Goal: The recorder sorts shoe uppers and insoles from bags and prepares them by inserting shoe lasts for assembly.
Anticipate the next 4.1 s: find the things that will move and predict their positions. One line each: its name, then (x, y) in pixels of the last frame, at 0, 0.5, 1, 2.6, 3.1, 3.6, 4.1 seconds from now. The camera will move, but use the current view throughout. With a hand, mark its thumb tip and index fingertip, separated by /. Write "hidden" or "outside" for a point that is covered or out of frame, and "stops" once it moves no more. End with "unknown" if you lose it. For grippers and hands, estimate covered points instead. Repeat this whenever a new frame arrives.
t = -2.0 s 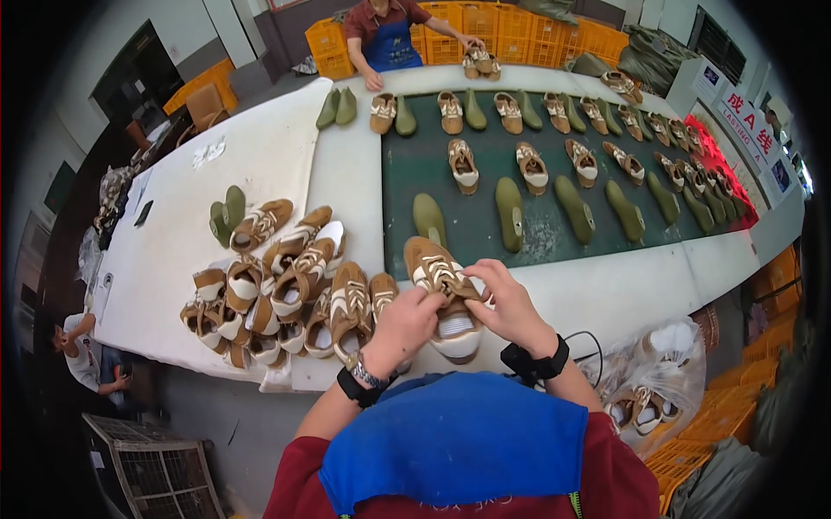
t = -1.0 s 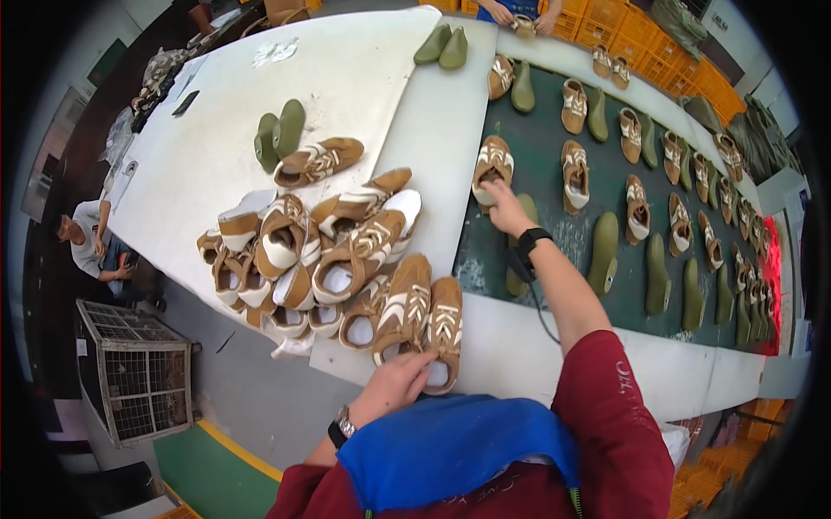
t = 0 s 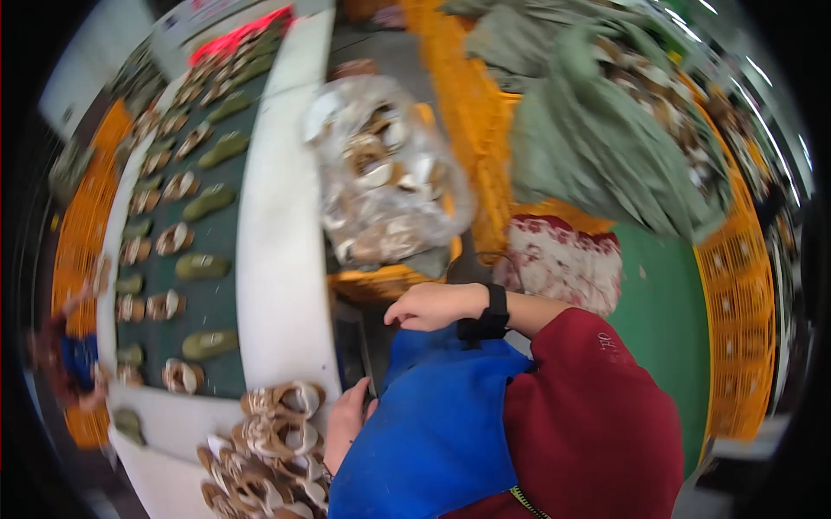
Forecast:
brown and white shoe upper: hidden hidden (636, 140) (576, 106) (607, 191) (598, 170) (574, 145)
large green woven sack: (617, 136) (617, 136) (636, 132) (640, 122) stops
left hand: (375, 405)/(365, 382) (434, 373)/(434, 349) (517, 219)/(528, 197) (594, 121)/(589, 115) (584, 183)/(596, 160) (587, 180)/(588, 147) (584, 169)/(580, 140)
right hand: (404, 327)/(387, 323) (658, 146)/(676, 138) (623, 180)/(628, 180) (629, 151)/(627, 146) (610, 154)/(602, 150) (617, 133)/(611, 126) (642, 174)/(641, 171)

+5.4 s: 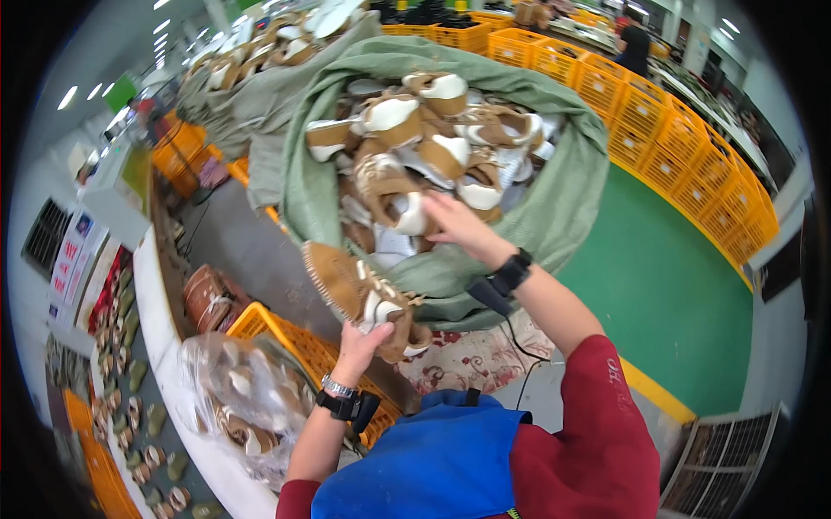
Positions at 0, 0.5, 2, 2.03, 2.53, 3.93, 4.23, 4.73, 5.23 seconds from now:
brown and white shoe upper: (364, 298) (368, 278) (377, 293) (364, 301) outside outside stops
brown and white shoe upper: hidden hidden (567, 73) (559, 70) (259, 505) outside outside outside outside
large green woven sack: (441, 182) (447, 177) (207, 469) stops
left hand: (388, 326)/(381, 303) (395, 324)/(384, 288) (391, 342)/(373, 301) (385, 348)/(366, 307) (273, 516)/(275, 492) outside outside outside outside
right hand: (423, 204)/(420, 204) (555, 191)/(554, 191) (588, 130)/(598, 112) (592, 135)/(596, 114) (323, 485)/(270, 457) outside outside outside outside

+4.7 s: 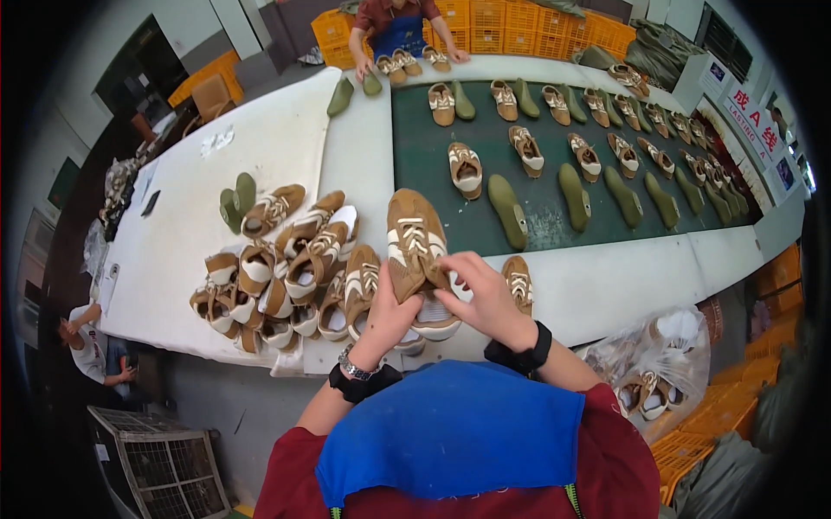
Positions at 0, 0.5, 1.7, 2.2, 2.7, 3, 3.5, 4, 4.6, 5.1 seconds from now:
brown and white shoe upper: (518, 283) (518, 283) (518, 283) (518, 283) (518, 283) (518, 283) (509, 298) (483, 292) (474, 287) (452, 277)
brown and white shoe upper: (419, 259) (419, 270) (432, 267) (440, 266) (525, 244) (569, 296) (569, 287) stops
left hand: (417, 296)/(397, 258) (400, 289)/(397, 270) (394, 280)/(414, 271) (413, 280)/(414, 244) (416, 298)/(414, 268) (388, 330)/(392, 304) (412, 315)/(418, 293) (467, 297)/(468, 287) (471, 297)/(480, 281) (459, 305)/(463, 300)
right hand: (442, 292)/(441, 262) (427, 293)/(420, 272) (427, 283)/(424, 257) (454, 282)/(462, 245) (529, 294)/(535, 281) (562, 338)/(564, 327) (515, 319)/(519, 298) (485, 312)/(481, 291) (493, 298)/(486, 281) (494, 275)/(485, 249)

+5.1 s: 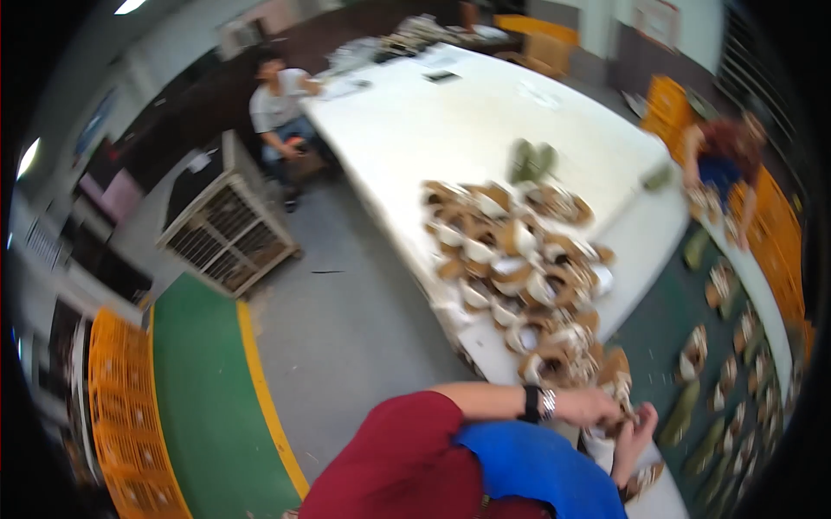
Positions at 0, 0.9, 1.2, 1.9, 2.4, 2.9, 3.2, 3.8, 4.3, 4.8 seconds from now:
brown and white shoe upper: (610, 396) (618, 446) (618, 446) (618, 446) (618, 446) (605, 459) (627, 443) (633, 458) (728, 339) (657, 304)
green shoe last: (543, 162) (543, 162) (543, 162) (618, 217) (651, 357) (661, 360) stops
left hand: (601, 421)/(605, 421) (504, 268)/(506, 232) (493, 282)/(498, 248) (486, 271)/(495, 243) (478, 265)/(488, 236) (478, 257)/(493, 232) (476, 258)/(491, 232) (475, 262)/(490, 236) (478, 264)/(492, 237) (473, 271)/(486, 242)
right hand: (629, 424)/(646, 405) (734, 200)/(733, 195) (547, 189)/(547, 190) (617, 216)/(616, 217) (635, 383)/(637, 377) (576, 482)/(583, 477) (607, 462)/(613, 452) (636, 468)/(631, 465) (717, 346)/(722, 336) (641, 322)/(638, 313)

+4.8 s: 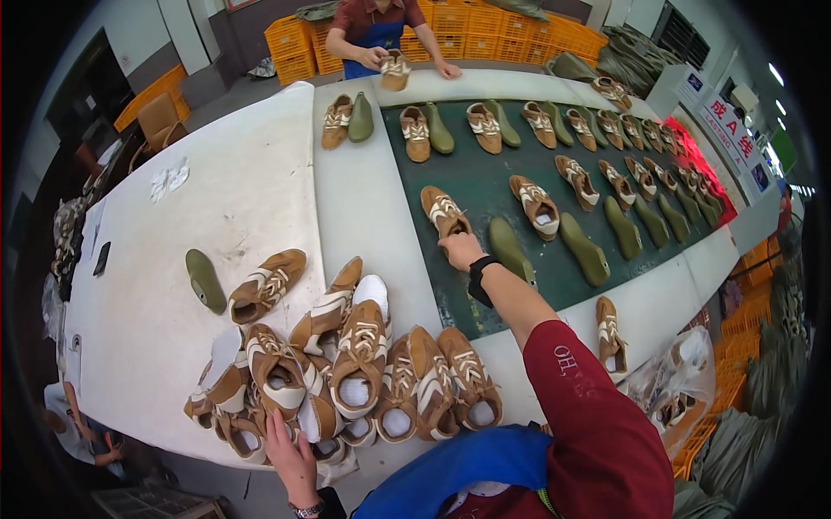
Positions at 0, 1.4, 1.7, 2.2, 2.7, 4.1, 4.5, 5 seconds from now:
brown and white shoe upper: (445, 217) (460, 206) stops
brown and white shoe upper: (610, 337) (610, 337) (610, 337) (610, 337) (610, 337) (586, 351) (583, 376) (590, 379)
green shoe last: (205, 280) (205, 280) (196, 282) (393, 249) (549, 354) hidden (569, 353) (569, 353)
left hand: (301, 438)/(274, 412) (321, 439)/(296, 419) (313, 442)/(291, 426) (303, 442)/(282, 421) (501, 399)/(505, 375) (583, 370)/(585, 358) (570, 379)/(572, 365) (576, 386)/(597, 368)
right hand: (451, 250)/(440, 246) (216, 304)/(207, 295) (212, 304)/(211, 304) (416, 249)/(413, 251) (561, 397)/(557, 390) (611, 373)/(617, 359) (584, 384)/(579, 375) (601, 390)/(610, 372)

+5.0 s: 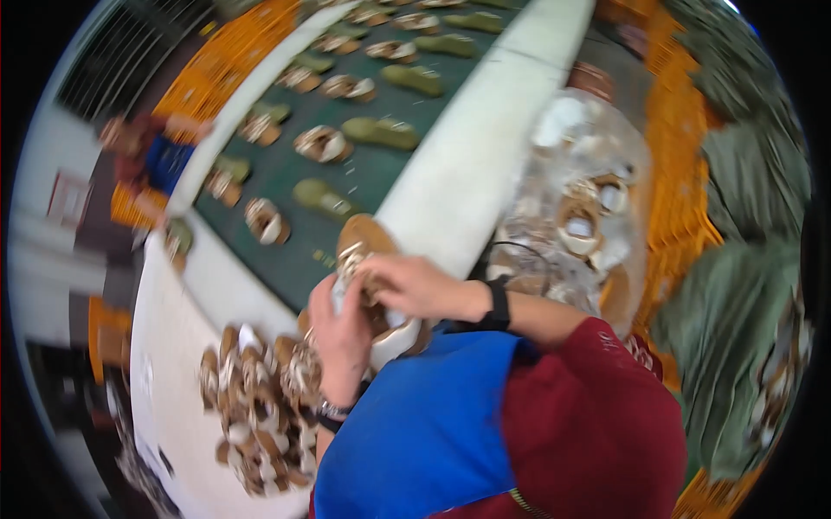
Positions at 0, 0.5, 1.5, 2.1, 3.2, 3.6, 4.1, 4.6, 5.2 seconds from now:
brown and white shoe upper: (377, 285) (340, 312) (272, 264) (258, 268) (250, 269) (261, 272) stops
green shoe last: (373, 266) (373, 266) (373, 266) hidden (366, 277) (309, 265) (286, 259) (296, 255) (296, 255)
clear plastic bag of shoe uppers: (578, 208) (578, 208) (578, 208) (578, 208) (578, 208) (578, 208) (578, 208) (578, 208) (596, 242)
left hand: (352, 308)/(351, 281) (325, 330)/(325, 324) (346, 356)/(314, 350) (347, 357)/(315, 351) (283, 287)/(267, 279) (285, 285)/(275, 282) (283, 286)/(278, 280) (408, 238)/(403, 207) (539, 307)/(554, 297)
right hand: (379, 293)/(360, 275) (349, 319)/(327, 301) (289, 275)/(284, 269) (278, 277)/(271, 274) (408, 301)/(381, 271) (348, 284)/(325, 262) (318, 285)/(297, 263) (403, 293)/(391, 280) (590, 310)/(580, 296)

